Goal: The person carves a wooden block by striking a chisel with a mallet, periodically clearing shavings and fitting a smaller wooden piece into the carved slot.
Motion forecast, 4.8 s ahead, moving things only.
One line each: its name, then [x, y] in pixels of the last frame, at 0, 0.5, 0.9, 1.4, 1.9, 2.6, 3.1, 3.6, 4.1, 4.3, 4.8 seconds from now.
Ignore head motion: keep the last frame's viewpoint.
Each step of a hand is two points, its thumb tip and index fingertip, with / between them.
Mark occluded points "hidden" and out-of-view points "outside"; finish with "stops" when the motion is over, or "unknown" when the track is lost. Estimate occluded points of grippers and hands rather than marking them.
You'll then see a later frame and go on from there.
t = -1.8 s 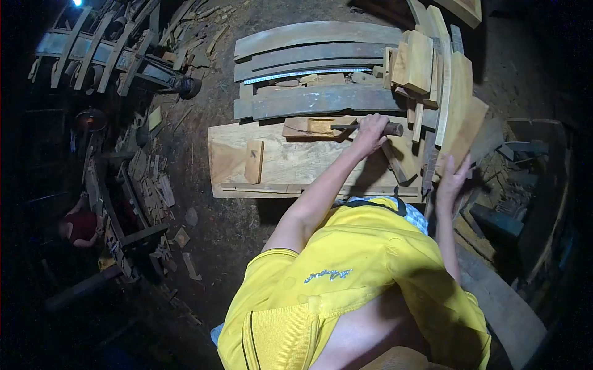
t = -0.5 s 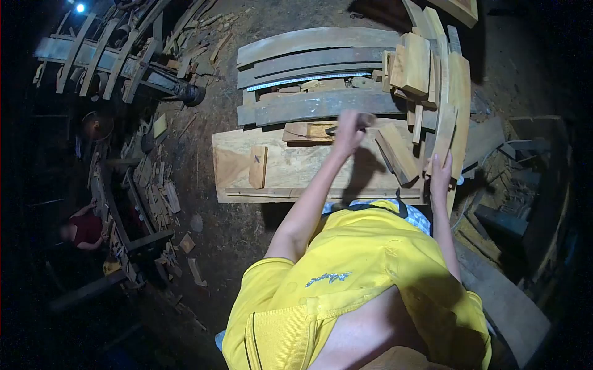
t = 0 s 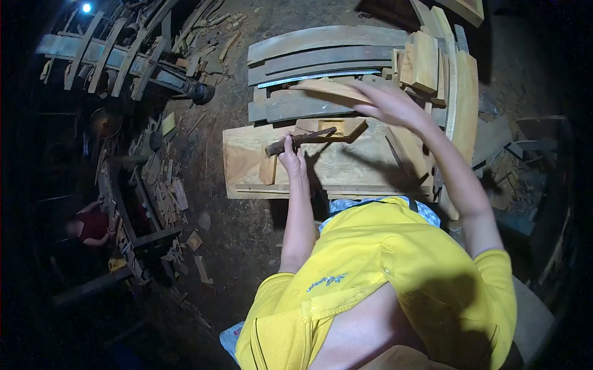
chisel with dark wooden handle: [298, 141] [288, 150] [302, 137] [360, 103] [370, 110] [302, 124] [300, 145] [295, 148] [320, 109] [361, 100] [374, 108]
wooden slat mallet: [334, 92] [242, 160] [254, 134] [457, 115] [414, 105] [422, 105] [216, 170] [259, 160] [384, 85] [455, 109] [446, 119]
left hand: [289, 136]/[284, 134] [290, 140]/[287, 138] [291, 134]/[289, 130] [366, 106]/[360, 94] [385, 113]/[381, 100] [311, 116]/[307, 116] [287, 141]/[290, 139] [297, 141]/[292, 138] [332, 110]/[324, 106] [365, 106]/[359, 94] [387, 112]/[384, 100]
right hand: [357, 110]/[350, 86] [242, 156]/[241, 153] [282, 131]/[262, 118] [453, 132]/[454, 122] [422, 137]/[427, 121] [424, 125]/[432, 110] [239, 158]/[231, 157] [264, 157]/[257, 158] [400, 111]/[402, 88] [452, 130]/[456, 118] [441, 132]/[438, 127]

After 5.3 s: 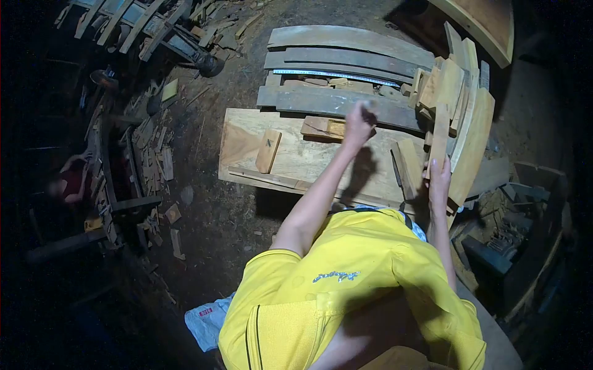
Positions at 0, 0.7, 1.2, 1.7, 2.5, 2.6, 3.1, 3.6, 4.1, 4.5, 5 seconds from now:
chisel with dark wooden handle: [364, 114] [301, 142] [303, 139] [340, 111] [391, 130] [389, 130] [384, 129] [330, 117] [296, 129] [297, 127] [303, 123]
wooden slat mallet: [438, 141] [242, 157] [263, 138] [430, 119] [459, 162] [437, 150] [458, 158] [459, 162] [411, 159] [195, 161] [228, 133]
left hand: [374, 116]/[367, 109] [295, 129]/[296, 125] [306, 131]/[302, 126] [353, 109]/[347, 104] [411, 139]/[413, 127] [409, 139]/[412, 126] [404, 138]/[406, 126] [343, 118]/[336, 111] [282, 122]/[280, 123] [286, 122]/[287, 123] [286, 121]/[282, 113]
right hand: [432, 161]/[436, 154] [252, 148]/[244, 148] [277, 135]/[264, 135] [438, 144]/[447, 125] [447, 173]/[461, 170] [434, 172]/[450, 164] [438, 169]/[451, 163] [451, 180]/[459, 175] [406, 183]/[421, 172] [226, 172]/[210, 156] [254, 129]/[240, 129]

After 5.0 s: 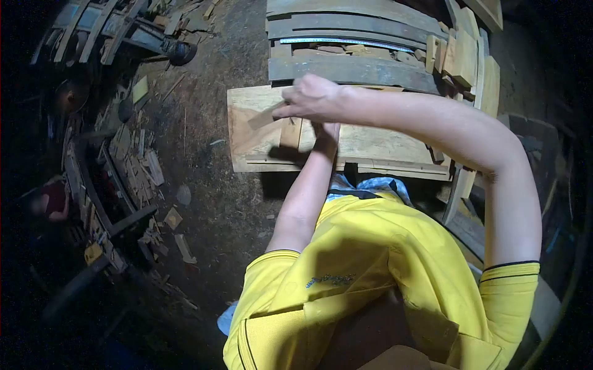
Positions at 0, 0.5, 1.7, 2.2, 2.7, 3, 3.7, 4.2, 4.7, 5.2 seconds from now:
chisel with dark wooden handle: [339, 95] [345, 91] [414, 100] [412, 90] [330, 86] [332, 93] [352, 71] [417, 90] [410, 95] [405, 86]
wooden slat mallet: [271, 116] [430, 78] [453, 135] [453, 134] [388, 77] [232, 150] [441, 91] [503, 143] [452, 117] [461, 115]
left hand: [322, 94]/[313, 85] [333, 79]/[326, 81] [431, 110]/[435, 101] [429, 101]/[430, 89] [326, 79]/[322, 78] [311, 87]/[316, 81] [360, 68]/[356, 69] [430, 98]/[431, 86] [428, 105]/[430, 95] [416, 93]/[417, 80]
right hand: [307, 108]/[286, 109] [428, 107]/[426, 96] [446, 148]/[454, 147] [443, 152]/[452, 147] [406, 113]/[406, 86] [276, 124]/[244, 131] [430, 123]/[426, 102] [487, 139]/[492, 142] [448, 136]/[456, 133] [449, 128]/[459, 123]

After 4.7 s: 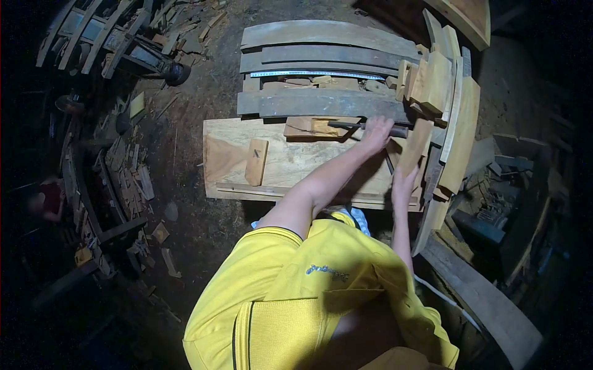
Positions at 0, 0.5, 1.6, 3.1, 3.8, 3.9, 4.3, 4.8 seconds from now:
chisel with dark wooden handle: [369, 128] [357, 120] [286, 121] [291, 123] [283, 134] [285, 139] [286, 148] [361, 129]
wooden slat mallet: [414, 148] [422, 145] [205, 131] [367, 173] [395, 161] [395, 158] [389, 150] [406, 152]
left hand: [388, 137]/[390, 126] [370, 126]/[370, 112] [280, 118]/[279, 115] [307, 124]/[292, 118] [274, 127]/[274, 123] [265, 132]/[272, 128] [263, 147]/[270, 141] [362, 140]/[362, 128]
right hand: [407, 168]/[419, 165] [406, 161]/[420, 155] [244, 119]/[224, 110] [362, 198]/[372, 184] [391, 186]/[401, 173] [393, 182]/[402, 168] [393, 173]/[399, 160] [405, 177]/[412, 164]

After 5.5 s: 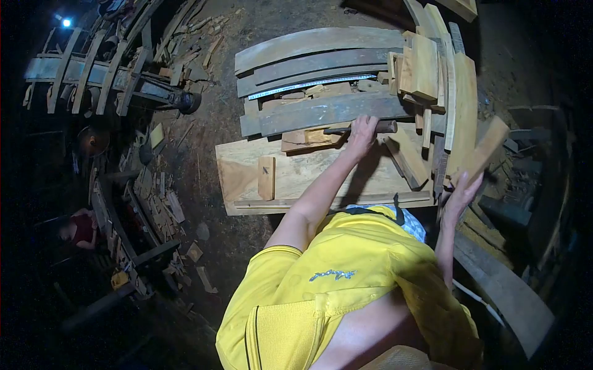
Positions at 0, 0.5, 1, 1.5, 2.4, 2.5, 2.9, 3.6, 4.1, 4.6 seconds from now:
chisel with dark wooden handle: [361, 129] [360, 126] [353, 134] [335, 129] [275, 170] [274, 173] [306, 136] [358, 130] [357, 131] [294, 132]
wooden slat mallet: [481, 152] [452, 143] [400, 137] [419, 138] [261, 171] [280, 169] [396, 130] [454, 155] [443, 139] [413, 127]
left hand: [372, 131]/[376, 123] [371, 129]/[375, 121] [369, 134]/[372, 125] [337, 135]/[337, 121] [282, 158]/[279, 156] [280, 159]/[278, 156] [316, 133]/[304, 127] [373, 132]/[372, 123] [373, 135]/[374, 125] [305, 125]/[303, 125]
right hand: [463, 172]/[477, 166] [427, 158]/[434, 151] [405, 161]/[414, 150] [412, 159]/[421, 150] [291, 170]/[274, 155] [312, 171]/[298, 148] [395, 153]/[393, 144] [449, 165]/[451, 159] [421, 155]/[431, 147] [407, 149]/[417, 132]

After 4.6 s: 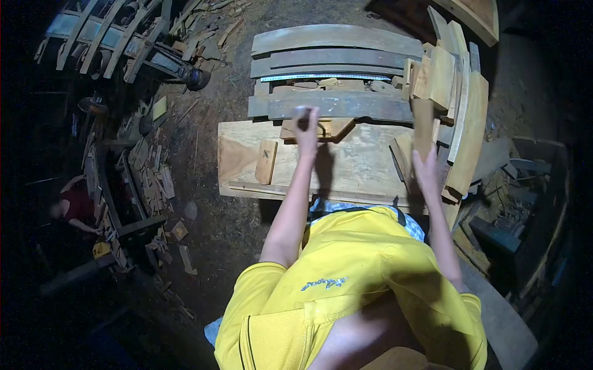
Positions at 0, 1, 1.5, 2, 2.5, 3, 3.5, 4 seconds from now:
chisel with dark wooden handle: [304, 117] [286, 143] [356, 115] [375, 122] [364, 126] [287, 137] [274, 157] [289, 139]
wooden slat mallet: [423, 131] [250, 158] [418, 108] [443, 141] [421, 137] [365, 82] [255, 171] [231, 157]
left hand: [317, 111]/[314, 111] [279, 139]/[273, 135] [358, 122]/[356, 108] [380, 131]/[380, 117] [378, 132]/[380, 119] [278, 129]/[277, 130] [276, 143]/[275, 142] [282, 137]/[283, 135]
right hand: [414, 151]/[425, 137] [248, 141]/[242, 144] [417, 141]/[428, 116] [425, 165]/[438, 151] [415, 162]/[430, 145] [380, 113]/[376, 82] [239, 160]/[233, 157] [258, 136]/[239, 141]

